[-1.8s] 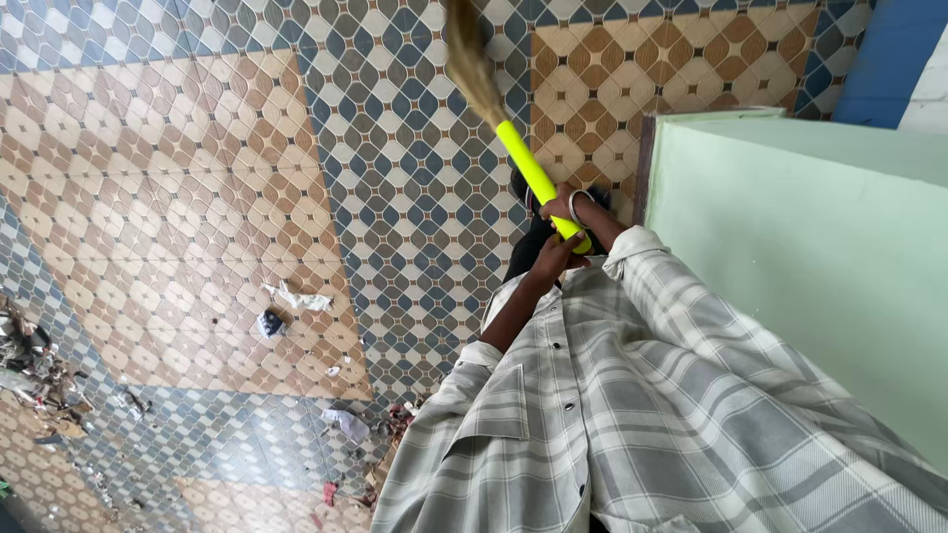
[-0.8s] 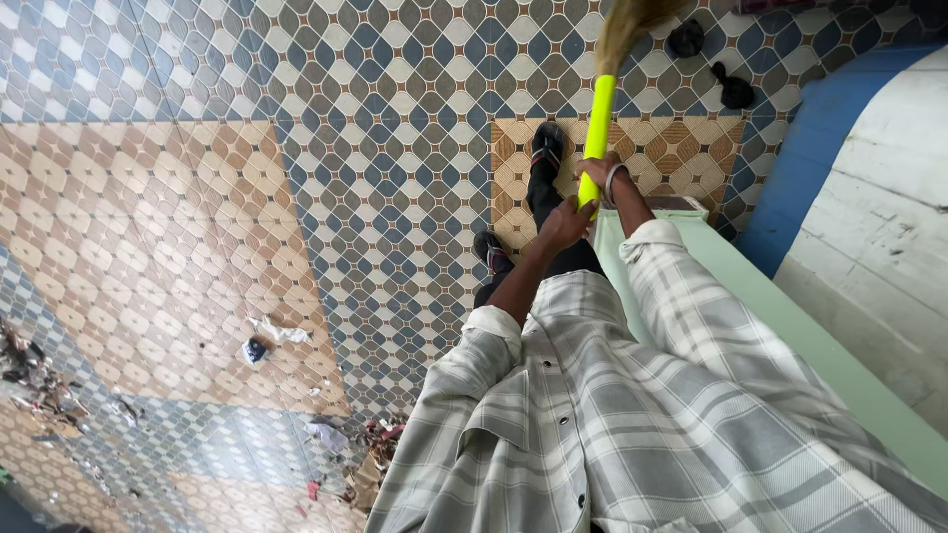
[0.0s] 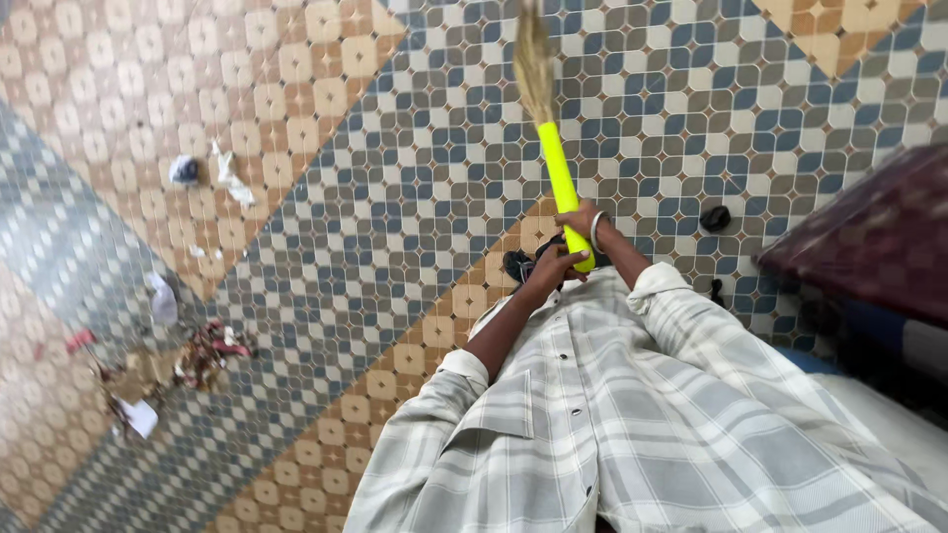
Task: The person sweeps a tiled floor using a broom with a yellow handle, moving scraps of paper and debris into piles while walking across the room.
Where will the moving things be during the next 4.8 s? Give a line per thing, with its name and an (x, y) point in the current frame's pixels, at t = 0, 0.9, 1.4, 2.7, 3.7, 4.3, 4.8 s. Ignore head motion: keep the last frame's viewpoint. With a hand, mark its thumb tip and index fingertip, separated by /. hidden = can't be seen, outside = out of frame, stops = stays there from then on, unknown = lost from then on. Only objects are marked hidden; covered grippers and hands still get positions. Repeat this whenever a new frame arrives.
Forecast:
grass broom with yellow handle: (550, 133) (516, 72) (499, 100) (406, 310) (384, 358) (257, 214) (241, 284)
left hand: (585, 254)/(583, 256) (587, 187)/(589, 187) (541, 159)/(543, 155) (431, 254)/(443, 248) (376, 296)/(386, 289) (287, 187)/(301, 191) (280, 237)/(292, 235)
right hand: (552, 219)/(556, 213) (552, 156)/(556, 158) (508, 133)/(512, 138) (441, 280)/(450, 278) (397, 299)/(406, 282) (286, 203)/(301, 207) (304, 246)/(313, 240)

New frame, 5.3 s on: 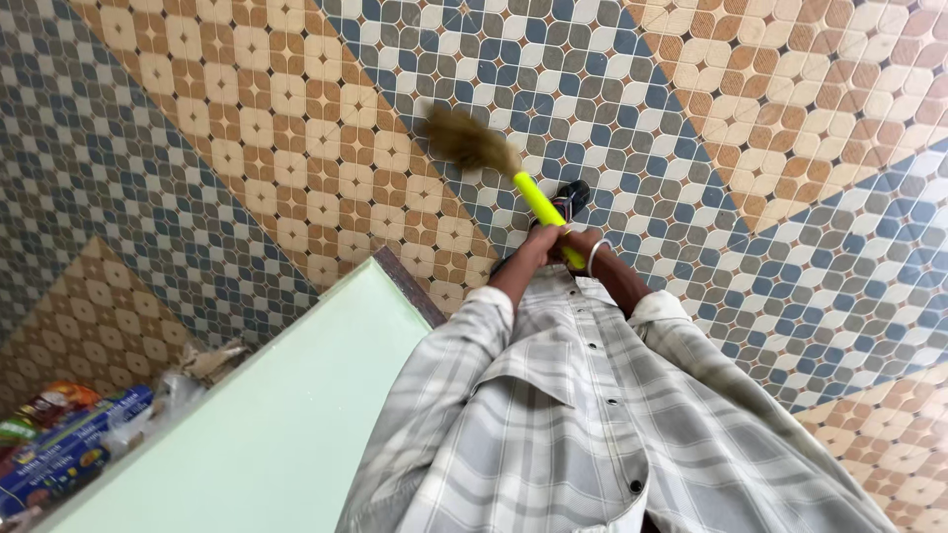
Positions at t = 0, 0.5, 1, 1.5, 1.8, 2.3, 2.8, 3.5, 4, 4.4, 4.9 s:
grass broom with yellow handle: (523, 179) (530, 87) (381, 165) (456, 0) outside (344, 49) outside outside outside outside outside
left hand: (573, 222)/(569, 227) (553, 191)/(544, 181) (462, 166)/(467, 175) (492, 70)/(489, 80) (472, 36)/(469, 27) (417, 60)/(422, 78) outside outside outside outside outside
right hand: (549, 250)/(558, 253) (529, 203)/(529, 207) (465, 201)/(476, 199) (465, 86)/(468, 95) (442, 62)/(448, 63) (422, 102)/(443, 96) outside outside outside outside outside

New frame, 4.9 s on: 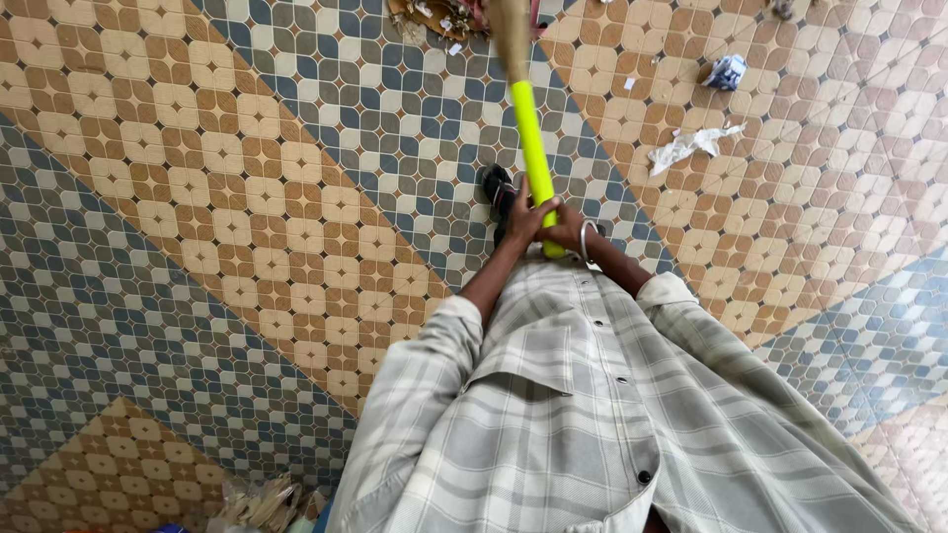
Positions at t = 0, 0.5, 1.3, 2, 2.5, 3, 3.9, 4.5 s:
grass broom with yellow handle: (521, 92) (454, 152) (510, 99) (427, 151) outside outside outside outside
tangle of pink straps and scraps: (444, 15) (444, 15) (444, 15) (444, 15) outside outside stops
left hand: (558, 204)/(530, 172) (525, 195)/(501, 187) (534, 199)/(510, 159) (503, 170)/(484, 169) (537, 100)/(519, 67) (480, 94)/(435, 69) (493, 21)/(493, 8) (461, 77)/(450, 64)
right hand: (535, 228)/(544, 206) (513, 225)/(516, 229) (500, 219)/(507, 208) (495, 201)/(504, 203) (507, 115)/(506, 123) (465, 132)/(463, 124) (461, 31)/(464, 37) (445, 107)/(455, 118)

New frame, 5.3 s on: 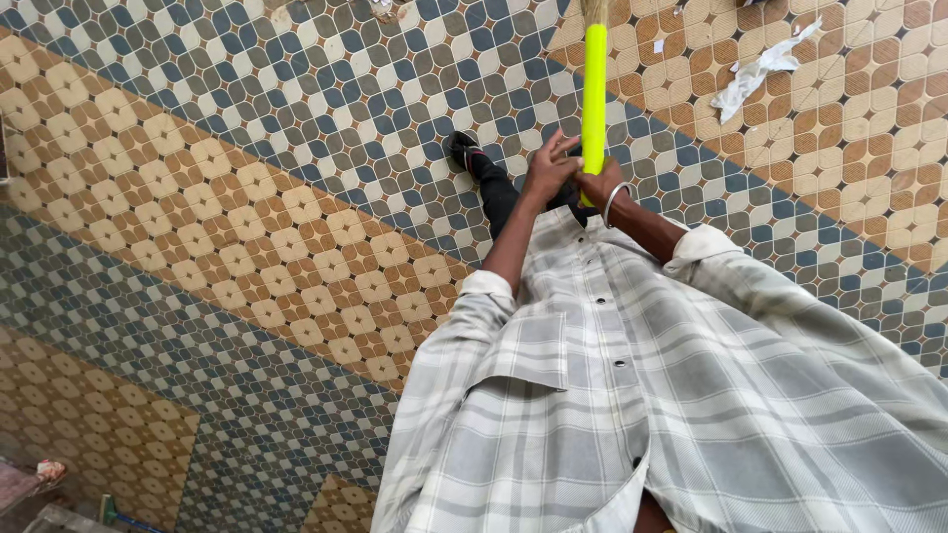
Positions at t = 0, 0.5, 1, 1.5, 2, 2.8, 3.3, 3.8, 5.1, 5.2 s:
grass broom with yellow handle: (595, 38) (431, 130) (420, 69) outside (288, 86) outside outside outside outside outside
left hand: (581, 159)/(561, 126) (516, 176)/(510, 181) (479, 129)/(474, 127) (416, 120)/(390, 75) (378, 90)/(367, 104) outside outside (202, 8)/(198, 12) outside/(234, 20) outside/(267, 3)
right hand: (573, 172)/(578, 176) (526, 220)/(529, 204) (460, 161)/(462, 162) (388, 152)/(383, 139) (386, 127)/(398, 129) outside (246, 22)/(255, 22) (206, 43)/(215, 44) (250, 42)/(264, 52) (264, 35)/(277, 45)

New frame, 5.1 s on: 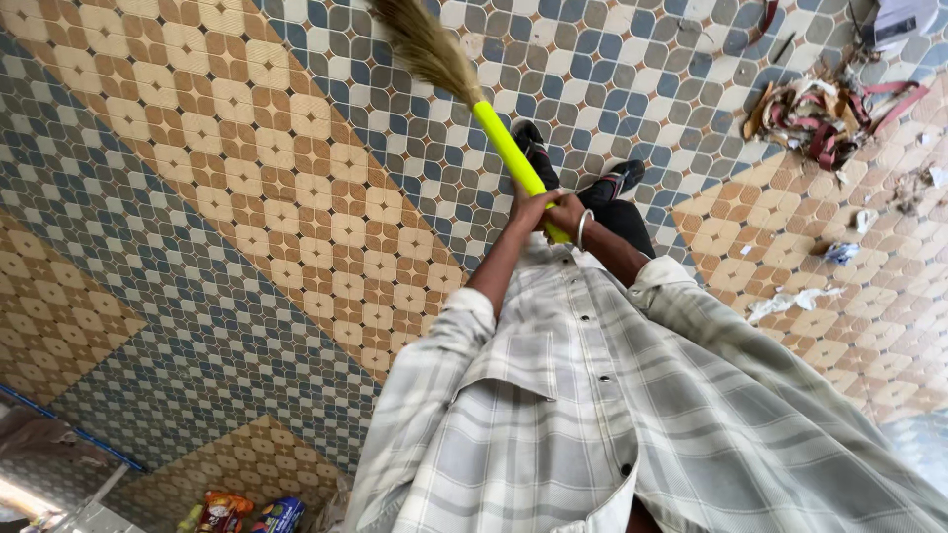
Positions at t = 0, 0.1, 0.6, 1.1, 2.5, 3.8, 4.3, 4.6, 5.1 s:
grass broom with yellow handle: (483, 111) (523, 115) (680, 44) (424, 72) outside outside outside outside outside
left hand: (558, 187)/(523, 171) (576, 186)/(557, 172) (607, 175)/(611, 129) (517, 155)/(503, 138) outside outside outside outside outside
right hand: (537, 213)/(538, 217) (551, 213)/(551, 216) (570, 170)/(573, 165) (506, 177)/(517, 172) outside outside outside outside outside

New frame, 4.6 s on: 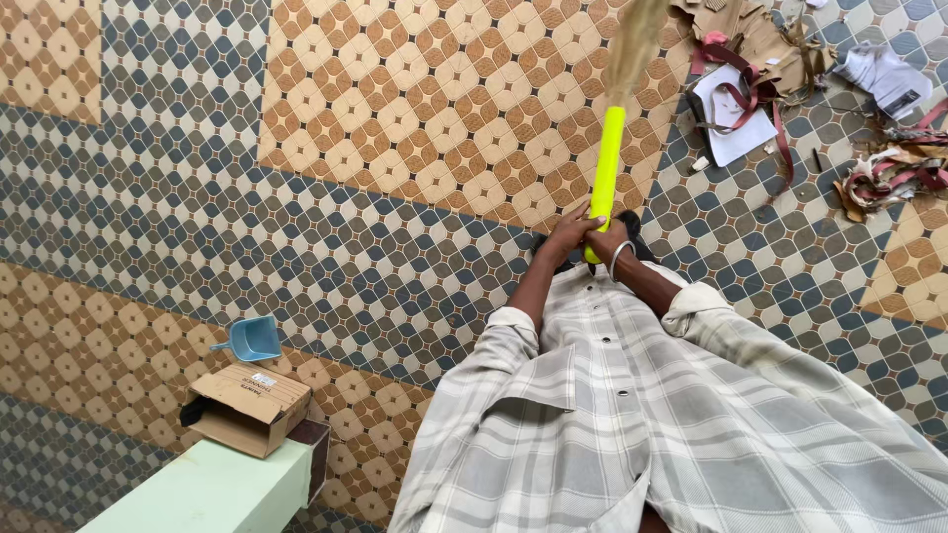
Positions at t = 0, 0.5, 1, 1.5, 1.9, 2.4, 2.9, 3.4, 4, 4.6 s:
grass broom with yellow handle: (615, 116) (501, 165) (646, 37) outside (871, 72) outside outside (782, 22) outside (816, 26)
flat white paper sheet: (733, 114) (733, 114) (733, 114) (733, 114) (733, 114) outside outside outside outside outside
torn brown cardboard: (763, 41) (763, 41) (763, 41) (763, 41) (763, 41) (763, 41) (763, 41) (763, 41) outside outside
left hand: (604, 221)/(596, 201) (573, 187)/(573, 196) (667, 120)/(651, 129) (755, 57)/(739, 62) (765, 103)/(733, 127) (678, 15)/(667, 25) outside (704, 35)/(688, 51) outside (711, 53)/(690, 65)
right hand: (582, 228)/(583, 227) (562, 221)/(568, 216) (646, 126)/(644, 131) (720, 76)/(716, 76) (725, 109)/(716, 110) (664, 6)/(654, 8) outside (684, 23)/(681, 19) outside (685, 33)/(680, 33)

